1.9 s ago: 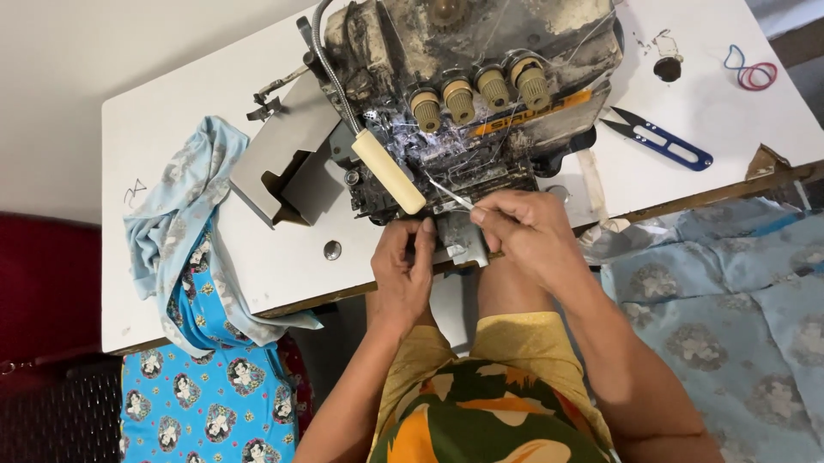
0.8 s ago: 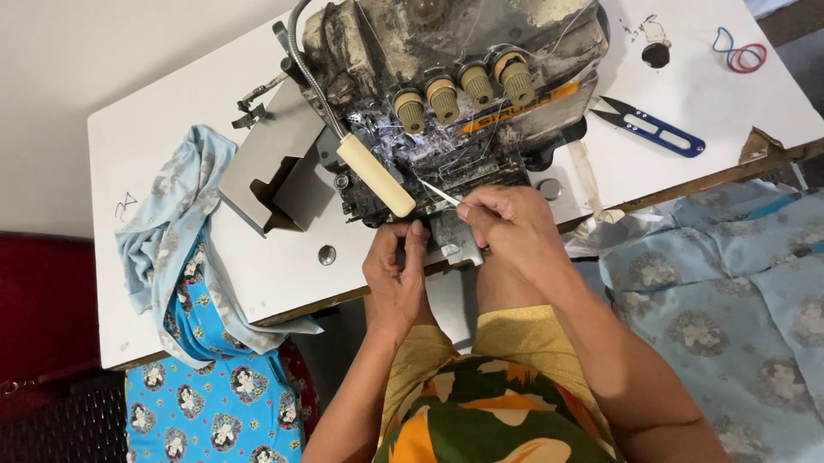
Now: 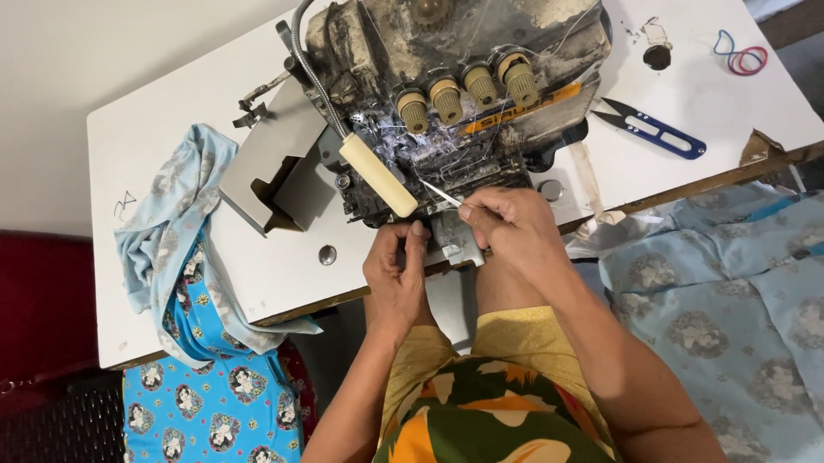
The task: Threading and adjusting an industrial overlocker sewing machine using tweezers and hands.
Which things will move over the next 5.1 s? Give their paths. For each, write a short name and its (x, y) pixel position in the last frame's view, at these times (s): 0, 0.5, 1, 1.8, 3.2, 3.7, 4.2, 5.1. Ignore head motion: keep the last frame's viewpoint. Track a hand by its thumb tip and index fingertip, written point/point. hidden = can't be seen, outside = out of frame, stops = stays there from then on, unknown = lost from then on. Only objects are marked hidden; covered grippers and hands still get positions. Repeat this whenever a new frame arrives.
metal tweezers: (456, 202) (456, 202) (455, 200) (454, 199) (464, 213) (485, 246) outside outside
left hand: (415, 227)/(424, 243) (415, 227)/(424, 243) (414, 225)/(425, 243) (415, 226)/(425, 243) (437, 235)/(428, 216) (439, 216)/(441, 208) (434, 233)/(443, 227) (440, 229)/(448, 226)
right hand: (465, 214)/(459, 233) (464, 212)/(460, 232) (463, 209)/(459, 229) (462, 208)/(454, 219) (476, 237)/(459, 236) (509, 254)/(492, 239) outside/(625, 23) (606, 15)/(597, 6)

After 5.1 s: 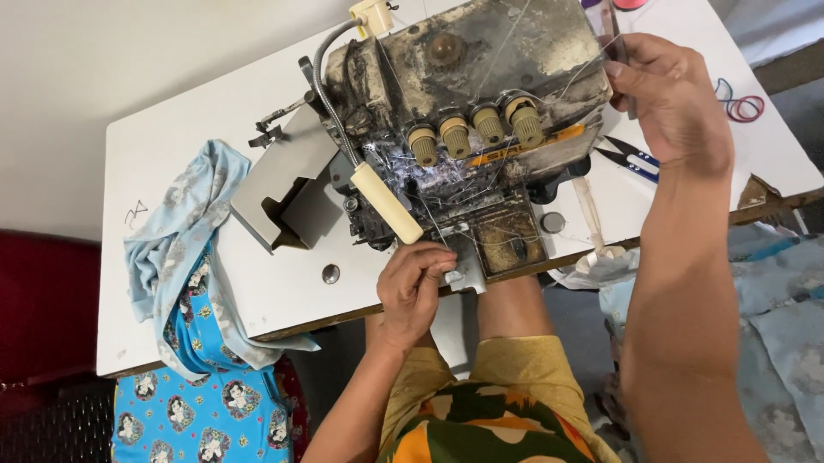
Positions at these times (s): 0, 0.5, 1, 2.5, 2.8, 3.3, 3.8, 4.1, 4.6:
metal tweezers: (618, 45) (620, 196) (491, 280) (491, 277) (494, 280) (484, 278) (471, 247) (458, 248) (455, 263)
white sewing thread: (434, 223) (434, 233) (435, 236) (426, 237) (422, 232) (427, 241) (426, 223) (418, 209) (418, 207)
left hand: (443, 259)/(451, 255) (441, 257)/(446, 254) (439, 258)/(446, 250) (426, 251)/(434, 248) (428, 255)/(435, 249) (427, 255)/(437, 251) (379, 259)/(403, 274) (376, 257)/(398, 288) (375, 256)/(394, 289)
right hand: (608, 67)/(600, 58) (607, 197)/(607, 180) (521, 290)/(497, 277) (519, 291)/(506, 286) (520, 295)/(512, 292) (518, 297)/(499, 290) (481, 261)/(468, 267) (459, 259)/(454, 273) (438, 248)/(440, 260)

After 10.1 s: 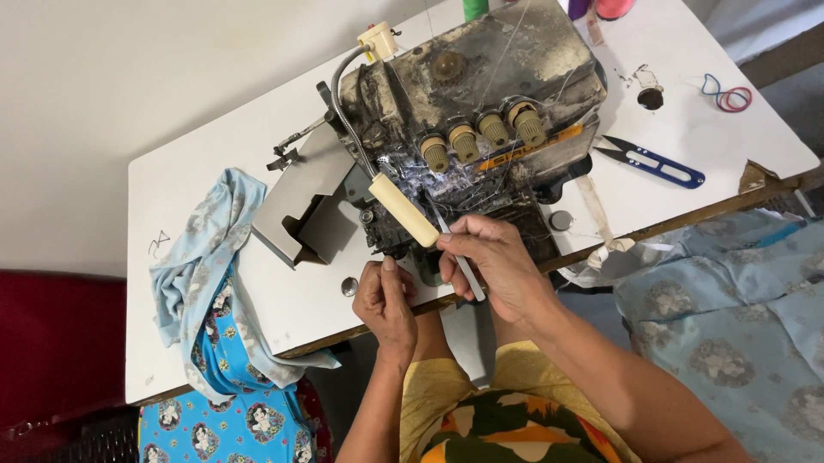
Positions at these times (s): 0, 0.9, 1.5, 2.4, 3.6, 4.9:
metal tweezers: (456, 252) (453, 251) (452, 258) (466, 270) (508, 257) (454, 227)
left hand: (387, 260)/(409, 288) (387, 261)/(409, 290) (387, 261)/(409, 289) (412, 286)/(419, 302) (376, 282)/(371, 272) (380, 268)/(379, 259)
right hand: (442, 237)/(446, 250) (440, 238)/(443, 251) (439, 249)/(440, 263) (452, 269)/(456, 270) (478, 254)/(494, 247) (435, 215)/(440, 210)

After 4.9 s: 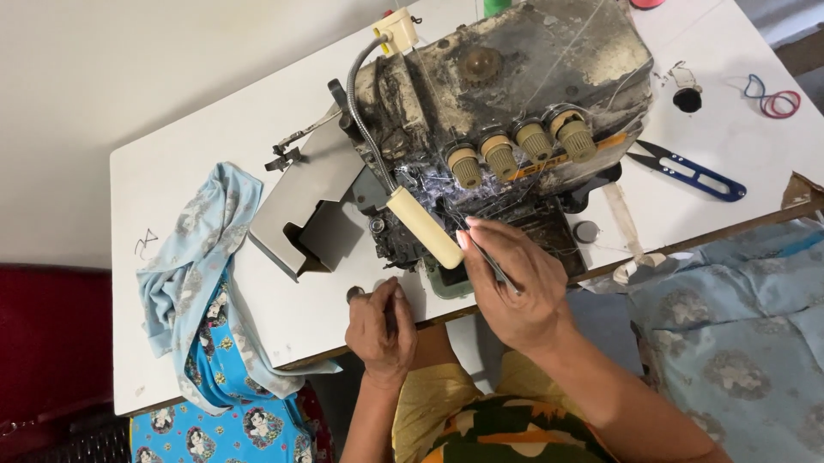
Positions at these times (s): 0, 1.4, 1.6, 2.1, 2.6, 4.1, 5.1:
metal tweezers: (485, 253) (578, 307) (649, 373) (537, 266) (495, 259) (467, 256) (553, 346)
left hand: (395, 289)/(394, 280) (394, 291)/(390, 283) (396, 290)/(393, 281) (400, 294)/(400, 284) (400, 289)/(401, 282) (395, 289)/(396, 281) (480, 330)/(478, 309)
right hand: (463, 238)/(470, 234) (533, 296)/(544, 283) (575, 332)/(571, 316) (503, 267)/(522, 251) (471, 241)/(476, 236) (454, 231)/(451, 231) (525, 344)/(521, 331)

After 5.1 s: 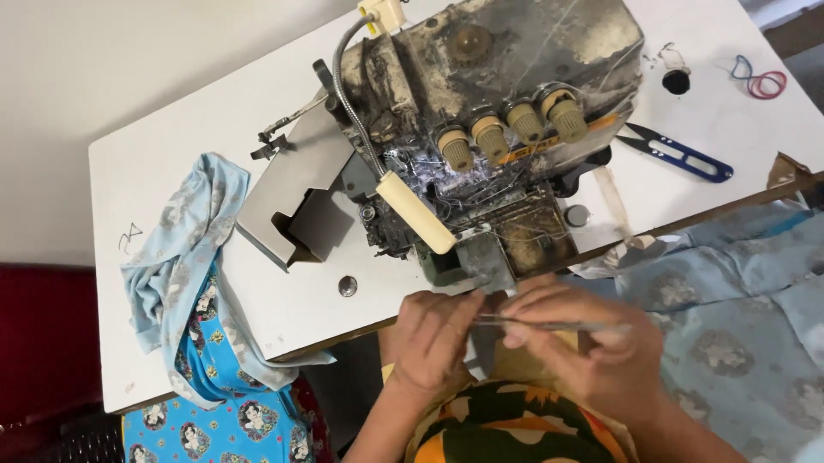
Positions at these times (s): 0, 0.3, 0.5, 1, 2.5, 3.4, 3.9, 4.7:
metal tweezers: (547, 325) (531, 254) (495, 242) (473, 237) (489, 241) (547, 324) (531, 238) (512, 234)
left hand: (474, 313)/(471, 293) (411, 288)/(396, 325) (406, 277)/(401, 318) (401, 275)/(400, 319) (399, 272)/(397, 317) (476, 302)/(483, 285) (431, 272)/(418, 304) (431, 267)/(424, 300)
right hand: (519, 325)/(515, 312) (503, 249)/(516, 238) (467, 225)/(476, 224) (454, 217)/(456, 218) (466, 214)/(466, 215) (513, 324)/(513, 303) (504, 241)/(519, 229) (483, 223)/(488, 224)

